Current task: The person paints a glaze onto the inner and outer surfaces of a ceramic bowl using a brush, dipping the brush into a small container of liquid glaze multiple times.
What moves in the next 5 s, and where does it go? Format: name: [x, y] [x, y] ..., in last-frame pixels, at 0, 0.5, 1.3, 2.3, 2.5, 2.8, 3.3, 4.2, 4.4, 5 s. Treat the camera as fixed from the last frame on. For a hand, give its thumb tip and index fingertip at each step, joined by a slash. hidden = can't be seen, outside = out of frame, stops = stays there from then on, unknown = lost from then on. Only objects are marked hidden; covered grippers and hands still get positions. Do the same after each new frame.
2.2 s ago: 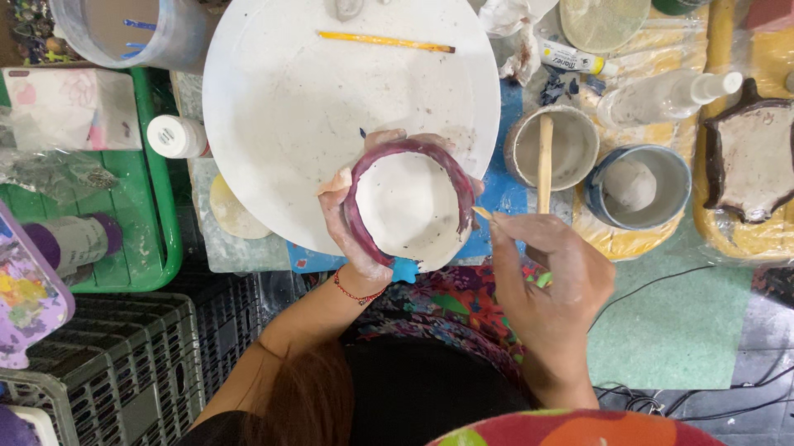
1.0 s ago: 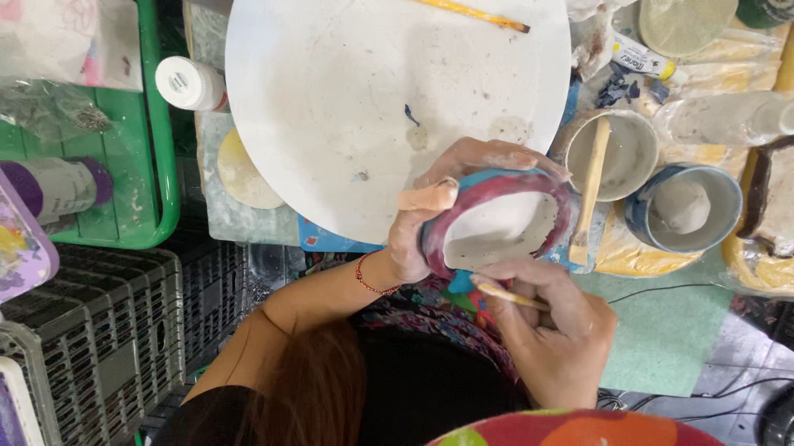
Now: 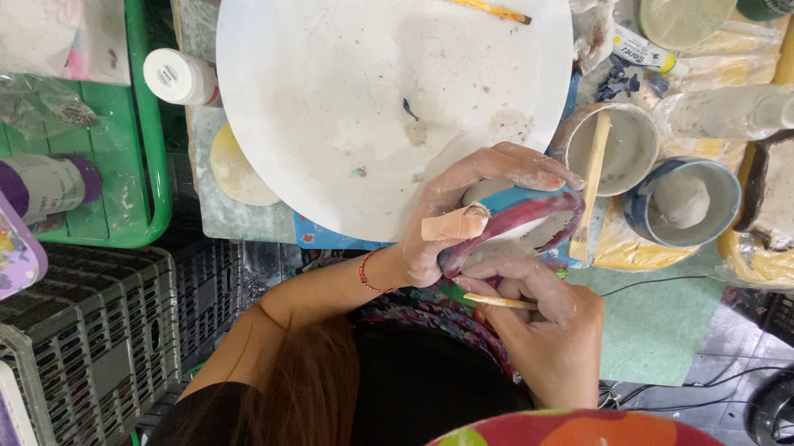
thin wooden sculpting tool: [509, 302] [511, 300] [516, 297] [522, 293] [522, 294] [530, 299] [522, 291] [516, 292] [514, 292] [509, 293]
left hand: [473, 218]/[535, 196] [473, 214]/[530, 192] [475, 215]/[529, 187] [482, 217]/[535, 182] [480, 215]/[534, 180] [467, 192]/[527, 165] [481, 196]/[535, 171] [479, 190]/[533, 162] stops
right hand: [480, 293]/[482, 275] [471, 288]/[483, 271] [477, 281]/[481, 273] [484, 280]/[490, 273] [480, 283]/[488, 271] [496, 285]/[494, 274] [477, 282]/[486, 260] [477, 286]/[488, 258] [477, 287]/[488, 259] [479, 287]/[488, 267]

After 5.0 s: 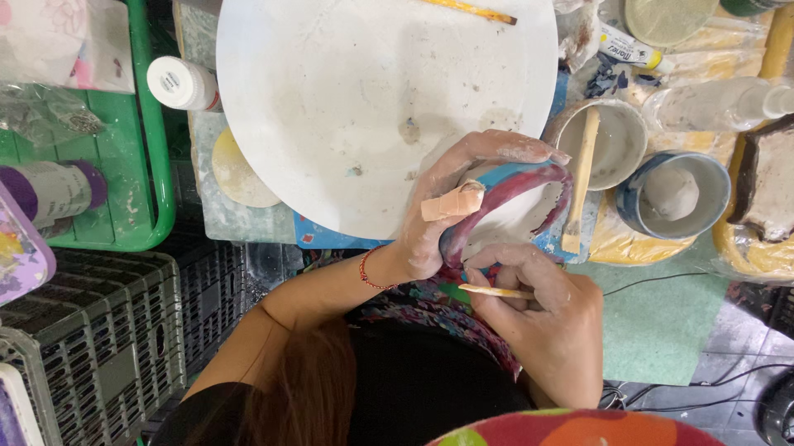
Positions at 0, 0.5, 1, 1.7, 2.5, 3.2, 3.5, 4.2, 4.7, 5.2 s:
blue and maroon painted clay bowl: [505, 218] [500, 214] [498, 214] [517, 228] [517, 227] [517, 223] [518, 224] [519, 223] [519, 223] [505, 219]
thin wooden sculpting tool: [505, 292] [535, 295] [521, 274] [506, 293] [508, 292] [513, 289] [510, 283] [507, 288] [512, 294] [559, 300]
left hand: [471, 190]/[524, 164] [462, 179]/[524, 155] [447, 170]/[524, 157] [493, 224]/[541, 197] [493, 221]/[542, 194] [499, 214]/[541, 187] [497, 217]/[541, 189] [499, 221]/[540, 189] [500, 221]/[541, 187] [471, 185]/[531, 163]
right hand: [476, 286]/[484, 267] [507, 276]/[513, 276] [514, 275]/[531, 260] [472, 298]/[491, 262] [473, 295]/[489, 263] [478, 289]/[487, 263] [483, 283]/[487, 269] [478, 287]/[495, 266] [485, 293]/[495, 279] [537, 300]/[542, 282]

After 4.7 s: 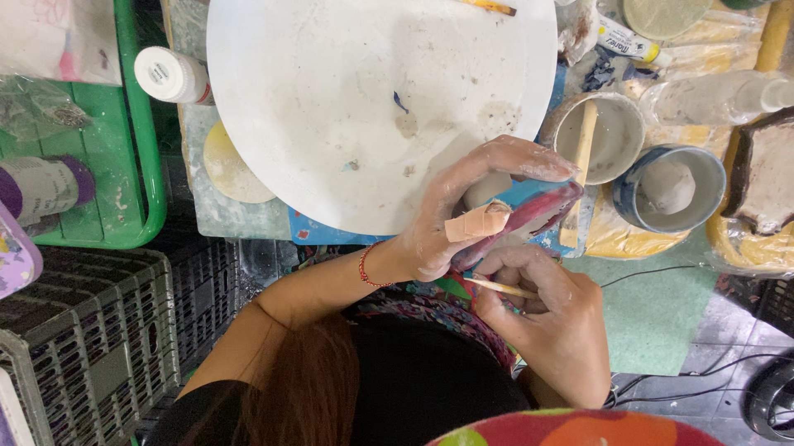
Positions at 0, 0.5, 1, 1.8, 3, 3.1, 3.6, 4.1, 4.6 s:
blue and maroon painted clay bowl: [516, 217] [502, 213] [497, 195] [508, 228] [511, 269] [504, 265] [509, 269] [551, 176] [695, 56]
thin wooden sculpting tool: [509, 289] [556, 295] [606, 250] [640, 277] [651, 338] [643, 335] [621, 375] [600, 251] outside
left hand: [497, 215]/[539, 180] [467, 179]/[529, 155] [440, 154]/[512, 138] [471, 198]/[536, 171] [476, 350]/[535, 208] [475, 350]/[520, 204] [488, 351]/[516, 203] [548, 149]/[566, 68] [646, 22]/[657, 32]
right hand: [482, 288]/[492, 274] [534, 295]/[539, 276] [606, 270]/[645, 241] [620, 267]/[624, 260] [571, 271]/[622, 309] [558, 279]/[613, 311] [529, 363]/[548, 376] [470, 249]/[606, 237] [626, 102]/[783, 19]

